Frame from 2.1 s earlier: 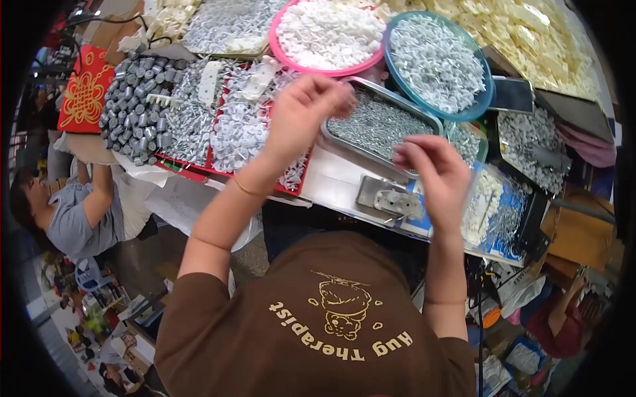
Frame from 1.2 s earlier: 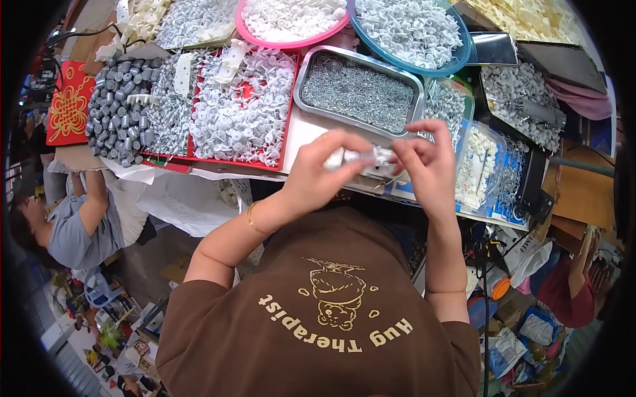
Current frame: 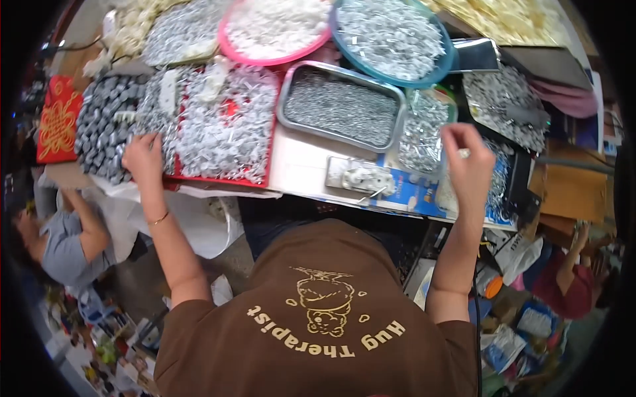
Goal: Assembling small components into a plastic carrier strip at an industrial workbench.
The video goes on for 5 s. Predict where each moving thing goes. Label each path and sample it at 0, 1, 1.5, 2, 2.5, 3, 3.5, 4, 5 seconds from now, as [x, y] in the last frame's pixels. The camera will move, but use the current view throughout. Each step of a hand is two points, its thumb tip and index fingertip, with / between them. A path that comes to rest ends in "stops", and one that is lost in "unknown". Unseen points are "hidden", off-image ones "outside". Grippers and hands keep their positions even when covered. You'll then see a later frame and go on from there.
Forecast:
cream perforated cover plate: hidden hidden hidden hidden hidden [470, 35] [416, 132] [418, 137] [418, 177]
grey metal flywheel: hidden hidden hidden hidden hidden hidden [131, 134] [321, 144] [357, 176]
left hand: [155, 135]/[153, 136] [145, 120]/[142, 111] [331, 178]/[336, 171] [350, 196]/[358, 190] [323, 164]/[314, 140] [145, 131]/[128, 130] [141, 134]/[132, 131] [324, 158]/[320, 131] [361, 202]/[365, 159]
right hand: [445, 134]/[448, 127] [504, 90]/[503, 95] [387, 199]/[390, 195] [374, 181]/[379, 175] [436, 4]/[445, 8] [469, 27]/[479, 15] [432, 137]/[437, 123] [416, 141]/[428, 129] [421, 188]/[428, 169]

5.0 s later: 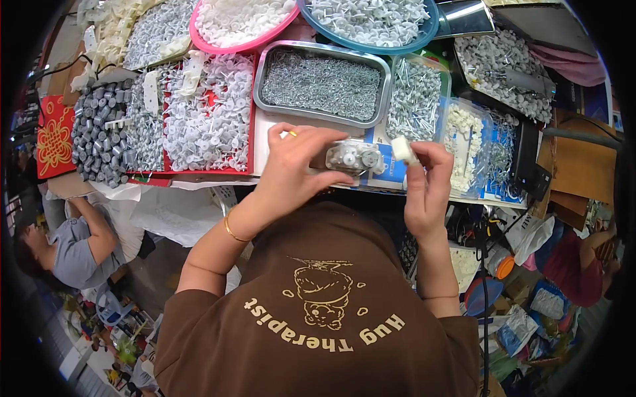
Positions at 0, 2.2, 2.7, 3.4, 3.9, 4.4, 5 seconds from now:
cream perforated cover plate: [403, 151] [356, 157] stops
left hand: [345, 183]/[344, 137] [345, 172]/[340, 145] [329, 168]/[339, 144] [344, 173]/[338, 146] [334, 168]/[341, 139] [303, 91]/[295, 91] [300, 86]/[301, 84]
right hand: [409, 163]/[415, 142] [377, 178]/[376, 149] [354, 198]/[368, 179] [401, 158]/[402, 156] [465, 137]/[468, 143] [380, 176]/[389, 170] [382, 109]/[389, 106]

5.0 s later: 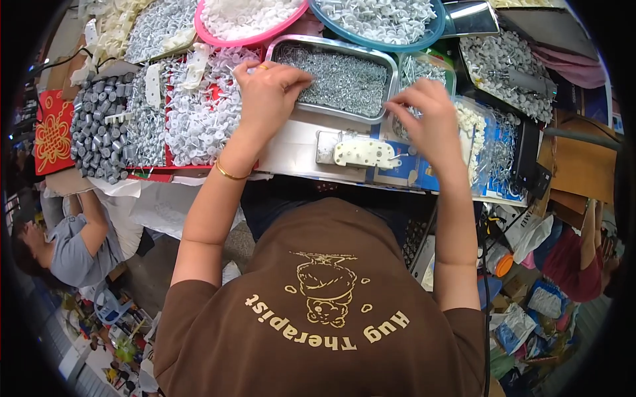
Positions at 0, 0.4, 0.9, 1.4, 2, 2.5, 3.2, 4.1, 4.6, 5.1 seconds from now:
grey electric screwdriver: [529, 83] [529, 83] [529, 83] [529, 83] [529, 83] [529, 83] [534, 85] [534, 109] [515, 191] [494, 177]
left hand: [307, 80]/[308, 78] [315, 116]/[315, 110] [335, 154]/[336, 150] [317, 132]/[326, 131] [310, 87]/[307, 85] [358, 170]/[363, 165] [327, 95]/[319, 93] [375, 161]/[372, 156] [389, 177]/[387, 170] [385, 170]/[386, 146]
right hand: [390, 105]/[396, 102] [369, 97]/[376, 95] [383, 147]/[386, 143] [370, 102]/[374, 94] [385, 105]/[388, 103] [392, 149]/[403, 156] [516, 82]/[520, 81] [530, 87]/[508, 77] [458, 166]/[458, 133] [443, 159]/[438, 141]

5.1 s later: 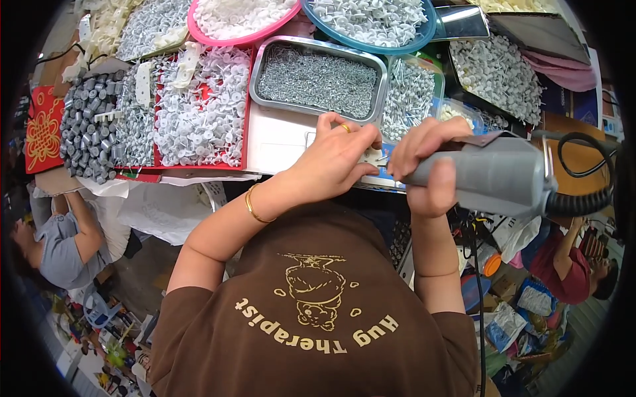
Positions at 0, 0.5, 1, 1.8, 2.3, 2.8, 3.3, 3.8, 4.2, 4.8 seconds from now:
cream perforated cover plate: [370, 156] [347, 154] [339, 155] [327, 156] [354, 156] [232, 176] hidden hidden hidden hidden
grey electric screwdriver: [482, 176] [470, 163] [390, 143] [426, 182] [497, 178] [519, 76] [510, 81] stops
cream plastic gearbox base: [187, 66] [187, 66] [187, 66] [187, 66] [187, 66] [187, 66] [183, 67] [240, 92] [357, 157] [353, 152]
thin metal axle rod: hidden hidden hidden hidden hidden hidden hidden hidden [380, 128] [389, 144]
left hand: [373, 172]/[374, 148] [342, 166]/[344, 136] [341, 169]/[328, 145] [343, 169]/[335, 146] [333, 166]/[333, 144] [213, 172]/[226, 144] [185, 81]/[180, 76] [241, 111]/[238, 78] [349, 164]/[373, 114] [339, 150]/[333, 146]
right hand: [431, 160]/[426, 143] [446, 144]/[426, 127] [309, 169]/[332, 139] [374, 174]/[381, 148] [435, 155]/[418, 116] [534, 87]/[523, 79] [493, 132]/[496, 131] [507, 122]/[505, 125] [378, 137]/[392, 137] [408, 135]/[405, 143]

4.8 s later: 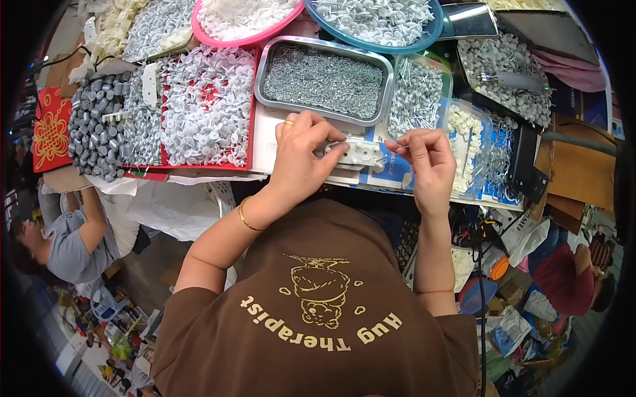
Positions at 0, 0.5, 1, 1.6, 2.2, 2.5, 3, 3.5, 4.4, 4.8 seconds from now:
thin metal axle rod: [396, 145] [370, 166] [366, 169] [361, 171] [361, 171] [361, 171] [361, 171] [361, 171] [361, 171] hidden
small pale gear on shaft: hidden hidden hidden hidden hidden hidden hidden [400, 16] [402, 99] [345, 114]
small white plastic gear: hidden hidden hidden hidden hidden hidden hidden hidden [250, 21] [332, 115]
left hand: [345, 150]/[339, 146] [345, 154]/[349, 148] [343, 151]/[350, 149] [342, 149]/[349, 145] [204, 85]/[199, 84] [199, 84]/[194, 88] [346, 151]/[348, 143] [353, 156]/[351, 152] [253, 25]/[252, 21] [317, 108]/[323, 105]
right hand: [415, 136]/[412, 144] [375, 167]/[384, 166] [356, 190]/[371, 183] [426, 122]/[432, 114] [431, 122]/[432, 108] [378, 149]/[381, 147] [381, 147]/[391, 118] [400, 16]/[403, 11] [413, 101]/[411, 94] [351, 110]/[357, 107]

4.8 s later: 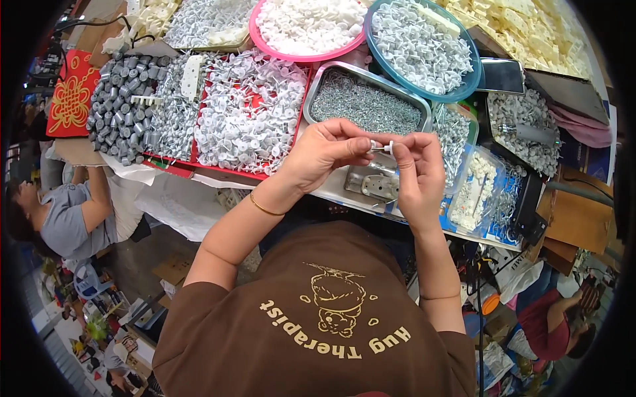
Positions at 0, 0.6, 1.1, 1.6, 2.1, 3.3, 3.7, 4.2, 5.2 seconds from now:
small pale gear on shaft: [389, 148] [383, 177] hidden hidden hidden hidden hidden hidden hidden
small white plastic gear: [375, 146] [381, 177] hidden hidden hidden hidden hidden hidden hidden
left hand: [363, 137]/[367, 136] [374, 181]/[373, 173] [375, 173]/[373, 165] [202, 30]/[199, 30] [337, 101]/[338, 92] [372, 191]/[369, 187] [275, 137]/[278, 127] [164, 110]/[162, 110] [347, 164]/[362, 153]
right hand: [395, 146]/[399, 143] [356, 111]/[362, 106] [379, 111]/[389, 107] [382, 114]/[384, 108] [378, 116]/[372, 110] [386, 189]/[384, 175] [393, 193]/[392, 161] [501, 111]/[507, 105] [386, 194]/[392, 192]

